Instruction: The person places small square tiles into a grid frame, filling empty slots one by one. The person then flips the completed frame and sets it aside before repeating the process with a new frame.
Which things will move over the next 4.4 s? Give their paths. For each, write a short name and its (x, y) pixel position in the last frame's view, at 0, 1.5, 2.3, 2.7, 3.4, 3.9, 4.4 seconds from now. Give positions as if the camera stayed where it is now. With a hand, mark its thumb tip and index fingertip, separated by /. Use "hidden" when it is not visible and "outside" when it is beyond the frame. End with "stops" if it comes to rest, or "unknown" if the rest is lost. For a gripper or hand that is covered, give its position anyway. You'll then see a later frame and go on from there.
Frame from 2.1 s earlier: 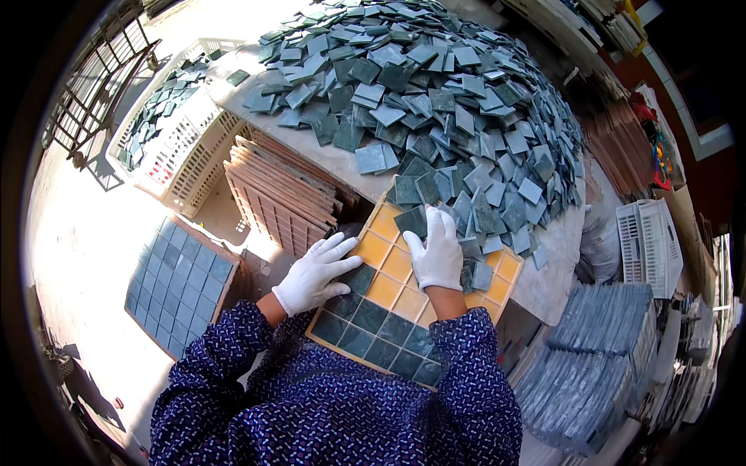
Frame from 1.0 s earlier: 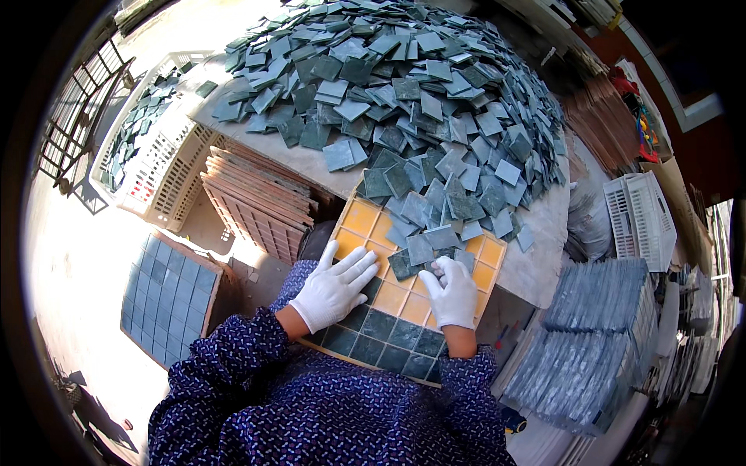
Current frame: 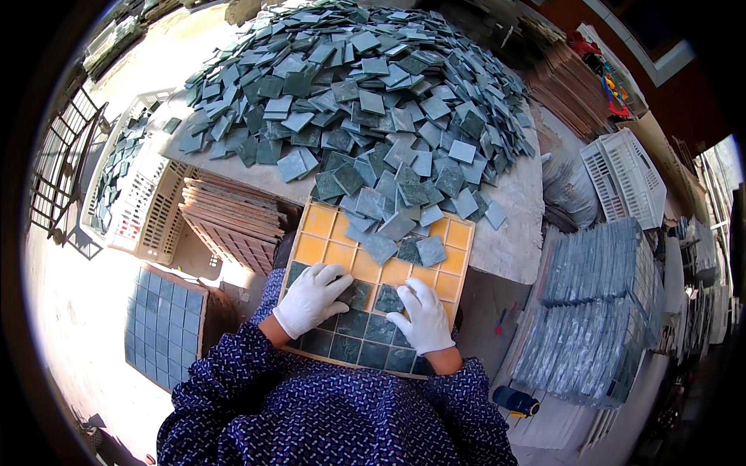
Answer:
green square tile: (410, 249) (409, 299) (415, 308) stops
dark green square tile: (431, 250) (439, 311) (439, 313) (451, 289) stops
gray-green square tile: (380, 247) (380, 247) (380, 247) (380, 247) (380, 247) (382, 249) (367, 265)
left hand: (343, 309)/(351, 279) (397, 311)/(413, 284) (389, 306)/(395, 285) (395, 348)/(411, 324) (371, 295)/(377, 266) (370, 280)/(371, 245) (362, 283)/(360, 248)
right hand: (392, 315)/(399, 289) (441, 314)/(444, 301) (438, 320)/(447, 302) (458, 287)/(462, 278) (411, 314)/(439, 271) (448, 307)/(464, 286) (391, 231)/(406, 213)

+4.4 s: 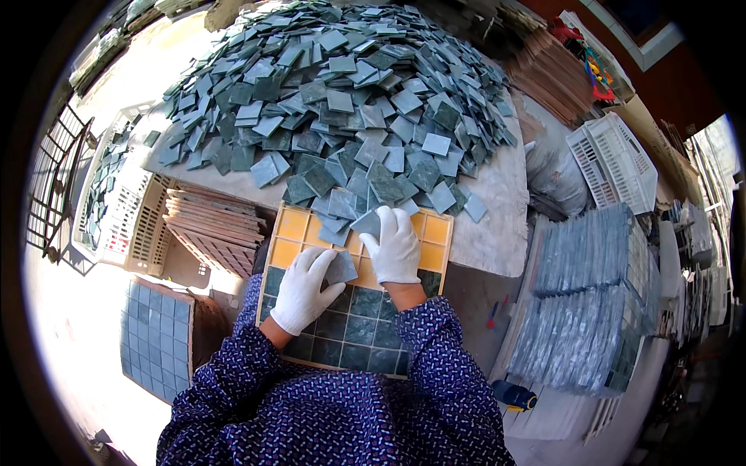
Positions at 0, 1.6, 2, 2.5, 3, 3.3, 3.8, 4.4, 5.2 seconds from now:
green square tile: (393, 308) (393, 308) (393, 308) (393, 308) (395, 310) (389, 305) (393, 322) (227, 227) hidden
gray-green square tile: (340, 268) (401, 283) stops
gray-green square tile: (367, 224) hidden (420, 313) stops
left hand: (338, 285)/(333, 251) (393, 295)/(400, 267) (350, 267)/(352, 243) (343, 328)/(349, 311) (350, 333)/(357, 312) (399, 329)/(385, 286) (365, 299)/(383, 316) (214, 220)/(224, 229) (363, 226)/(361, 198)
right hand: (364, 232)/(377, 212) (415, 296)/(418, 274) (407, 275)/(409, 259) (400, 308)/(402, 293) (398, 306)/(401, 290) (401, 311)/(405, 289) (403, 325)/(408, 305) (423, 316)/(422, 306) (383, 210)/(400, 177)

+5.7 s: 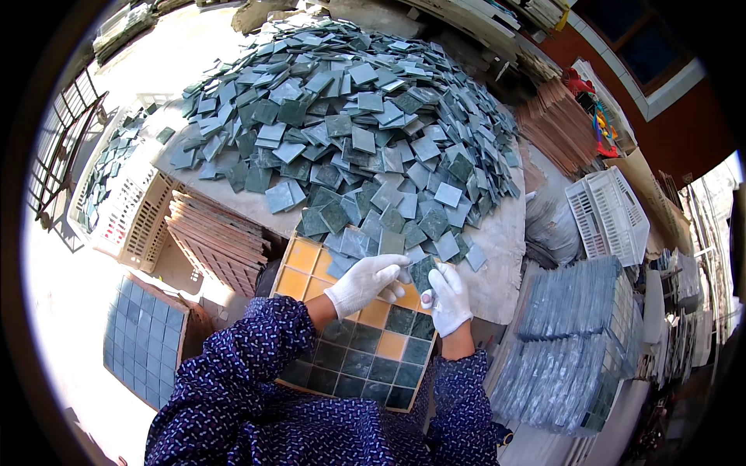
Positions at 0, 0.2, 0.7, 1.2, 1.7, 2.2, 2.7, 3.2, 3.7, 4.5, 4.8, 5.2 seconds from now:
green square tile: (423, 274) (382, 289) hidden hidden hidden hidden hidden hidden hidden hidden hidden hidden
green square tile: hidden hidden (396, 245) (392, 345) (391, 345) (391, 345) (391, 345) (391, 345) (391, 345) (391, 345) hidden hidden
green square tile: hidden hidden hidden hidden hidden hidden (389, 239) (382, 243) (370, 316) (376, 313) hidden hidden
green square tile: hidden hidden hidden hidden (414, 238) (414, 238) (414, 238) (416, 238) (421, 289) (411, 294) stops
left hand: (399, 269)/(408, 262) (373, 277)/(377, 281) (144, 130)/(155, 127) (371, 260)/(380, 244) (378, 253)/(382, 234) (378, 251)/(382, 231) (379, 247)/(388, 227) (373, 260)/(389, 231) (357, 330)/(374, 301) (362, 322)/(369, 306) (389, 351)/(406, 320) (411, 342)/(417, 301)
right hand: (430, 270)/(425, 267) (394, 288)/(390, 278) (391, 263)/(398, 227) (388, 356)/(394, 331) (399, 269)/(425, 250) (449, 282)/(446, 276) (425, 309)/(433, 291) (408, 249)/(423, 230) (429, 277)/(428, 271) (407, 304)/(414, 300) (426, 270)/(431, 262) (399, 270)/(416, 249)

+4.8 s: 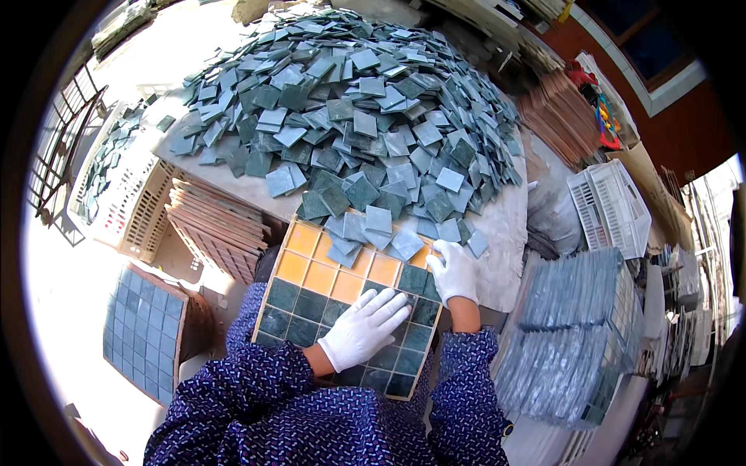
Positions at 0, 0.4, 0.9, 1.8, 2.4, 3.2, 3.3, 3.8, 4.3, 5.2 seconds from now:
gray-green square tile: (407, 243) (407, 244) (357, 291) (343, 287) stops
gray-green square tile: hidden hidden hidden hidden (352, 236) (293, 268) stops
left hand: (390, 337)/(407, 305) (412, 329)/(418, 286) (347, 270)/(330, 224) (318, 275)/(328, 264) (322, 297)/(331, 271) (276, 284)/(274, 262) (282, 278)/(280, 256) (290, 280)/(289, 249) (303, 288)/(304, 253) (294, 258)/(296, 226)
right hand: (427, 255)/(431, 247) (399, 255)/(417, 234) (367, 287)/(368, 272) (343, 283)/(348, 264) (350, 252)/(358, 218) (307, 285)/(306, 256) (303, 280)/(304, 253) (323, 280)/(331, 257) (324, 297)/(324, 278) (346, 237)/(356, 210)

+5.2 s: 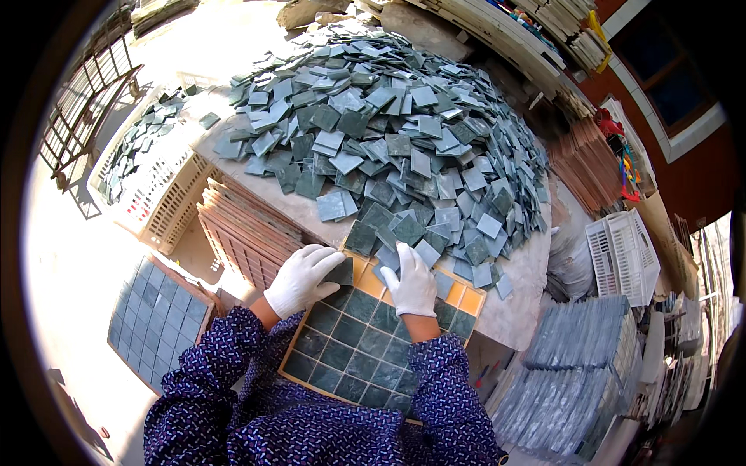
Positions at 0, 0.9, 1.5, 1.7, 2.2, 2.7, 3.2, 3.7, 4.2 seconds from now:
gray-green square tile: hidden (386, 270) (386, 270) (386, 270) (401, 286) hidden hidden hidden hidden
gray-green square tile: (442, 284) (442, 284) (442, 284) (442, 284) (441, 283) (460, 285) hidden hidden hidden
gray-green square tile: hidden (427, 276) (427, 276) (427, 276) (427, 276) (427, 276) (427, 276) (410, 296) (404, 305)
left hand: (335, 282)/(343, 251) (337, 277)/(345, 246) (337, 288)/(346, 254) (345, 315)/(351, 274) (394, 311)/(395, 297) (421, 282)/(429, 261) (398, 294)/(404, 267) (391, 302)/(400, 285) (382, 315)/(392, 293)
right hand: (386, 266)/(399, 243) (488, 296)/(485, 289) (470, 307)/(474, 298) (463, 324)/(467, 323) (433, 290)/(444, 267) (462, 279)/(462, 268) (424, 291)/(438, 261) (432, 261)/(435, 239) (427, 266)/(428, 241)

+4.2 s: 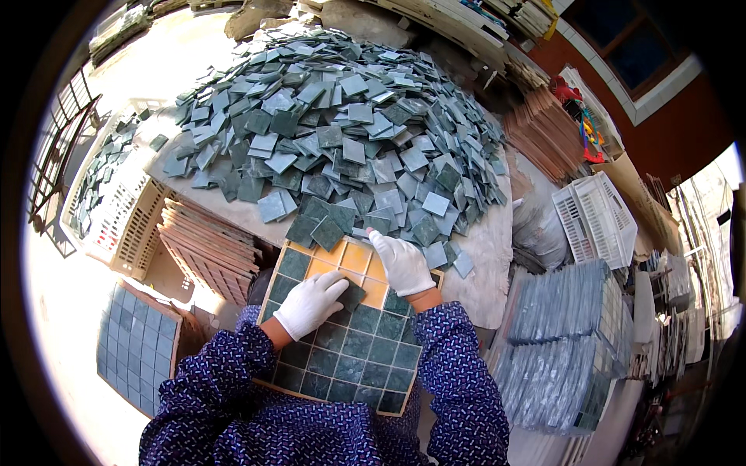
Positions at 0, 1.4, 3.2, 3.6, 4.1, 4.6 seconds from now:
green square tile: hidden hidden (370, 237) (368, 247) (365, 254) (361, 260)
green square tile: (303, 231) (303, 231) (303, 231) (303, 231) (307, 234) (278, 250)
left hand: (339, 309)/(345, 286) (366, 336)/(365, 291) (317, 296)/(327, 263) (317, 288)/(324, 264) (308, 253)/(300, 217) (284, 267)/(275, 232)
right hand: (377, 254)/(373, 229) (372, 243)/(381, 229) (370, 242)/(376, 231) (372, 241)/(372, 228) (340, 259)/(348, 235) (352, 226)/(372, 203)

